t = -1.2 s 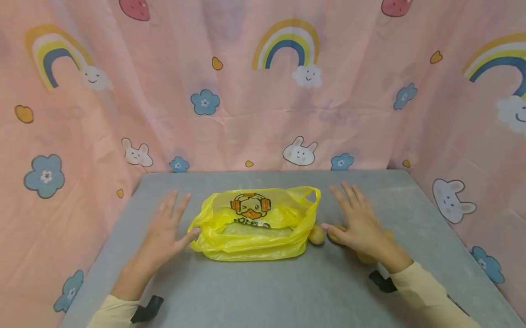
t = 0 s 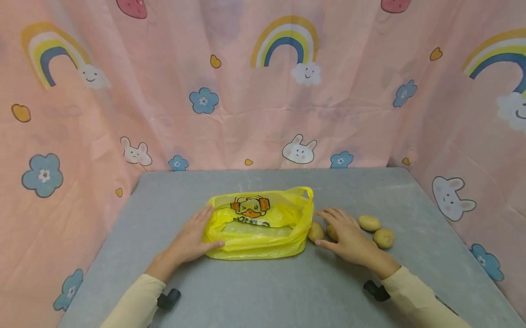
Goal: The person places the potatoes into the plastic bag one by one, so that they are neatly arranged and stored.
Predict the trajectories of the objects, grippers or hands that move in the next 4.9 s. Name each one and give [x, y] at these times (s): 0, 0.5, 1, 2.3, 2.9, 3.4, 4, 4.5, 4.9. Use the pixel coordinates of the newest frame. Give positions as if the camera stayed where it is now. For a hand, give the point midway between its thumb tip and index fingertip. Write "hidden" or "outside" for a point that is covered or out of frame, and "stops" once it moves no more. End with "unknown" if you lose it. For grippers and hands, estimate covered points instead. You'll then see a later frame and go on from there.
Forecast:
small yellow potato: [316, 232] [316, 232] [316, 232] [323, 227] [318, 230] [291, 231] [272, 222] [255, 215] [244, 215]
right hand: [322, 226] [319, 229] [319, 230] [326, 225] [319, 229] [296, 230] [276, 222] [260, 215] [249, 215]

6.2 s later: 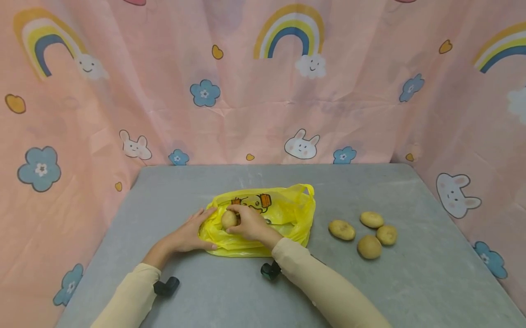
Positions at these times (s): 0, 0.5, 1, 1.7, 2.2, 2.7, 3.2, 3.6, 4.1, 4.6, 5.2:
right hand: [234, 219] [235, 220] [235, 219] [235, 219] [239, 212] [244, 213] [254, 216] [263, 217] [281, 215] [302, 210] [327, 210]

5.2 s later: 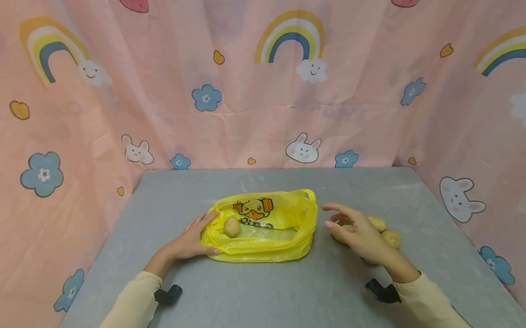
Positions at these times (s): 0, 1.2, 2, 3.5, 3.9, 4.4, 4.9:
round brownish potato: [374, 253] [374, 253] [374, 254] [362, 251] [354, 247] [339, 243] [323, 238]
right hand: [329, 214] [377, 246] [379, 252] [365, 248] [357, 244] [342, 241] [327, 237]

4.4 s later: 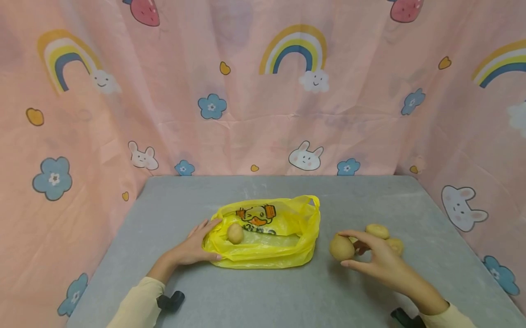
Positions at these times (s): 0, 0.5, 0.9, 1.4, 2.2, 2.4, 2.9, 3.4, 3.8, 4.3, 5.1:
round brownish potato: [342, 249] [327, 244] [312, 240] [287, 243] [258, 232] [255, 230] [250, 231] [251, 234] stops
right hand: [344, 247] [330, 243] [316, 239] [293, 242] [262, 231] [260, 228] [254, 230] [258, 233] [258, 233] [261, 233] [275, 236]

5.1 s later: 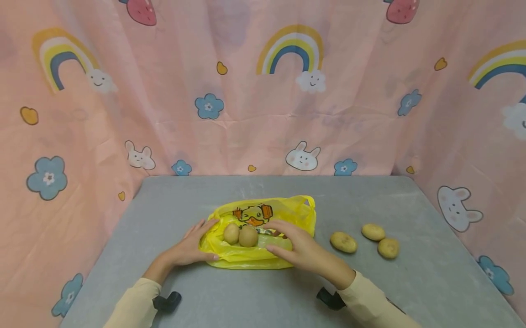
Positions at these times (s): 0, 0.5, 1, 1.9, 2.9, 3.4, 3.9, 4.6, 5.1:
right hand: [272, 236] [294, 232] [319, 227] [350, 235] [354, 233] [351, 236] [349, 239] stops

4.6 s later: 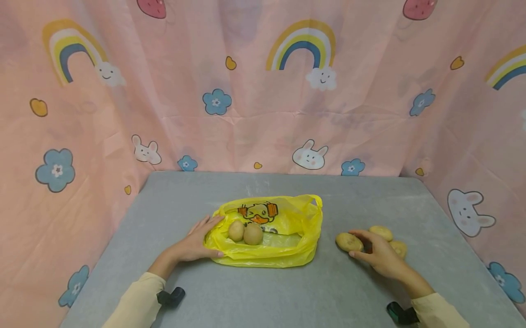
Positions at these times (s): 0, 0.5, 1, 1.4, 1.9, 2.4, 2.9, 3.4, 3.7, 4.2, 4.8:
large oval yellow potato: [349, 242] [350, 242] [352, 243] [353, 241] [346, 244] [335, 247] [317, 247] [296, 241] [288, 237] [276, 230] [273, 227]
right hand: [354, 241] [354, 240] [356, 239] [357, 239] [350, 242] [339, 246] [322, 246] [302, 240] [296, 236] [284, 229] [279, 227]

